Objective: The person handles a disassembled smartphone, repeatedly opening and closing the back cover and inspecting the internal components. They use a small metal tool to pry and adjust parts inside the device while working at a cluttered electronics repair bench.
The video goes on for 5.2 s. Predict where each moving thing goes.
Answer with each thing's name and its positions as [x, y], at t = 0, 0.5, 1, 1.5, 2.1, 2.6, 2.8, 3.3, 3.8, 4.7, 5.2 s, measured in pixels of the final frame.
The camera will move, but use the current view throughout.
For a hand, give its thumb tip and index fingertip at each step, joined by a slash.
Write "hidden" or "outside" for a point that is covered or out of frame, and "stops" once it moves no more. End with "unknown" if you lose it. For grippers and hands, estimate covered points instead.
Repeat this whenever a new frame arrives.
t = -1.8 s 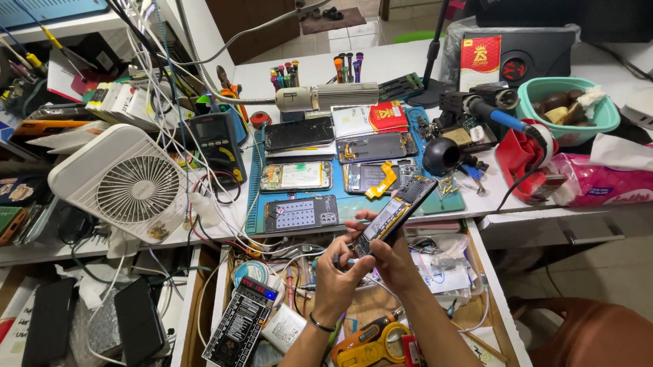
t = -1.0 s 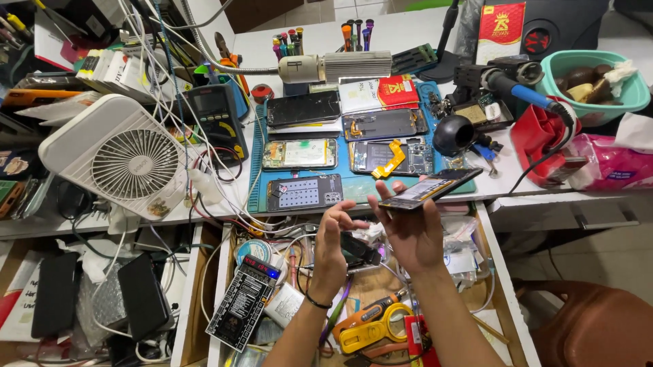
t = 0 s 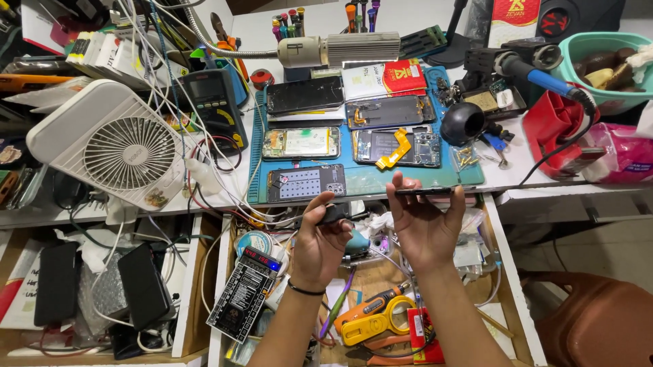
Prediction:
opened black smartphone with exposed battery: [426, 190] [419, 191] [407, 197] [403, 198] [404, 198] [399, 200] [397, 201] [396, 202] [399, 201] [406, 201] [407, 200]
black-handled metal pry tool: [335, 212] [336, 213] [364, 248] [311, 223] [320, 228] [332, 232] [336, 233] [339, 234] [351, 248] [356, 266] [358, 268]
left hand: [322, 208]/[332, 194] [347, 217]/[346, 187] [375, 242]/[385, 235] [333, 215]/[336, 210] [341, 217]/[341, 211] [358, 222]/[354, 211] [363, 225]/[361, 213] [367, 228]/[365, 217] [370, 240]/[374, 229] [369, 250]/[380, 244] [371, 251]/[383, 244]
right hand: [459, 188]/[420, 185] [452, 187]/[414, 188] [440, 190]/[396, 190] [432, 192]/[396, 192] [431, 193]/[398, 194] [429, 194]/[395, 194] [427, 195]/[392, 195] [428, 196]/[386, 199] [428, 198]/[389, 198] [437, 210]/[381, 188] [439, 211]/[382, 188]

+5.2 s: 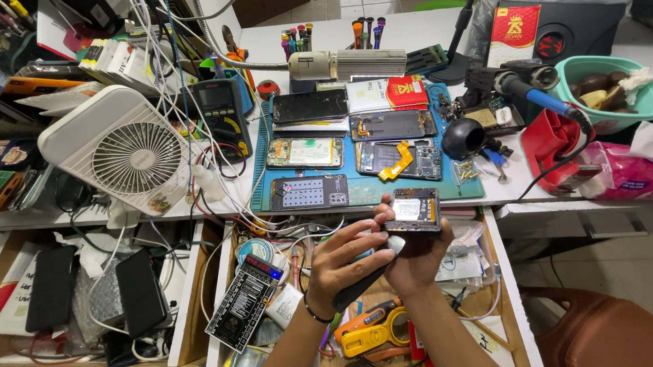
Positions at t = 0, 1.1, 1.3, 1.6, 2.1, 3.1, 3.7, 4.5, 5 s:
opened black smartphone with exposed battery: [413, 210] [413, 210] [411, 211] [405, 214] [403, 215] [402, 215] [399, 215] [400, 213] [399, 218]
black-handled metal pry tool: [366, 275] [370, 273] [368, 268] [363, 261] [355, 254] [352, 246] [362, 260] [344, 250] [346, 259]
left hand: [379, 258]/[391, 252] [379, 258]/[392, 251] [378, 251]/[387, 246] [368, 252]/[385, 241] [375, 241]/[377, 233] [374, 233]/[376, 224] [378, 243]/[380, 235] [371, 236]/[372, 227] [370, 247]/[369, 232]
right hand: [445, 221]/[388, 197] [442, 219]/[387, 197] [438, 216]/[390, 202] [433, 213]/[392, 204] [432, 213]/[393, 210] [430, 212]/[393, 207] [427, 209]/[390, 209] [428, 206]/[393, 212] [417, 216]/[409, 220]

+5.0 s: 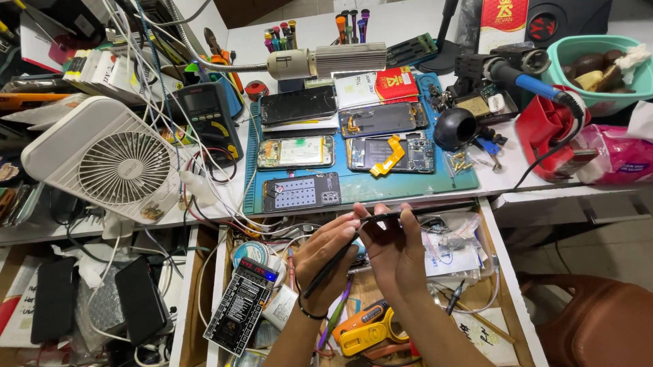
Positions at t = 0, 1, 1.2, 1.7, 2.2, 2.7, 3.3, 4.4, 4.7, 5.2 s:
opened black smartphone with exposed battery: [388, 216] [408, 211] [403, 213] [395, 214] [395, 216] [395, 215] [393, 218] [406, 214] [415, 216] [410, 209]
black-handled metal pry tool: [332, 261] [340, 263] [342, 265] [351, 272] [350, 268] [347, 269] [360, 274] [355, 269] [363, 277] [330, 258]
left hand: [356, 248]/[353, 233] [361, 246]/[362, 234] [363, 248]/[363, 234] [363, 248]/[370, 241] [362, 248]/[371, 238] [365, 250]/[370, 239] [372, 245]/[378, 243] [377, 241]/[372, 236] [377, 242]/[377, 238] [358, 241]/[361, 231]
right hand: [405, 213]/[399, 217] [396, 216]/[398, 210] [400, 214]/[389, 216] [408, 213]/[378, 218] [409, 213]/[376, 219] [409, 212]/[378, 217] [407, 217]/[375, 219] [405, 221]/[396, 214] [404, 224]/[399, 214] [393, 222]/[397, 207]

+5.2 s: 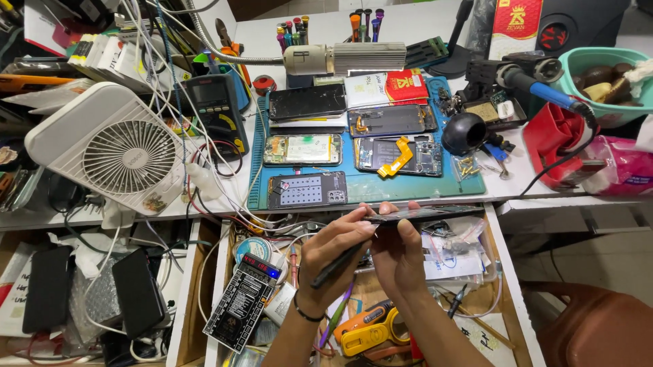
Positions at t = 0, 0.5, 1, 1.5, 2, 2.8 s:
opened black smartphone with exposed battery: [420, 213] [418, 213] [417, 212] [415, 213] [403, 214] [412, 208]
left hand: [370, 243]/[374, 233] [361, 243]/[367, 233] [370, 250]/[371, 238] [370, 253]/[372, 240] [351, 230]/[350, 222] [361, 231]/[361, 224]
right hand: [404, 225]/[407, 210] [398, 225]/[399, 206] [405, 222]/[399, 206] [405, 222]/[397, 208] [419, 214]/[388, 205] [404, 223]/[396, 201]

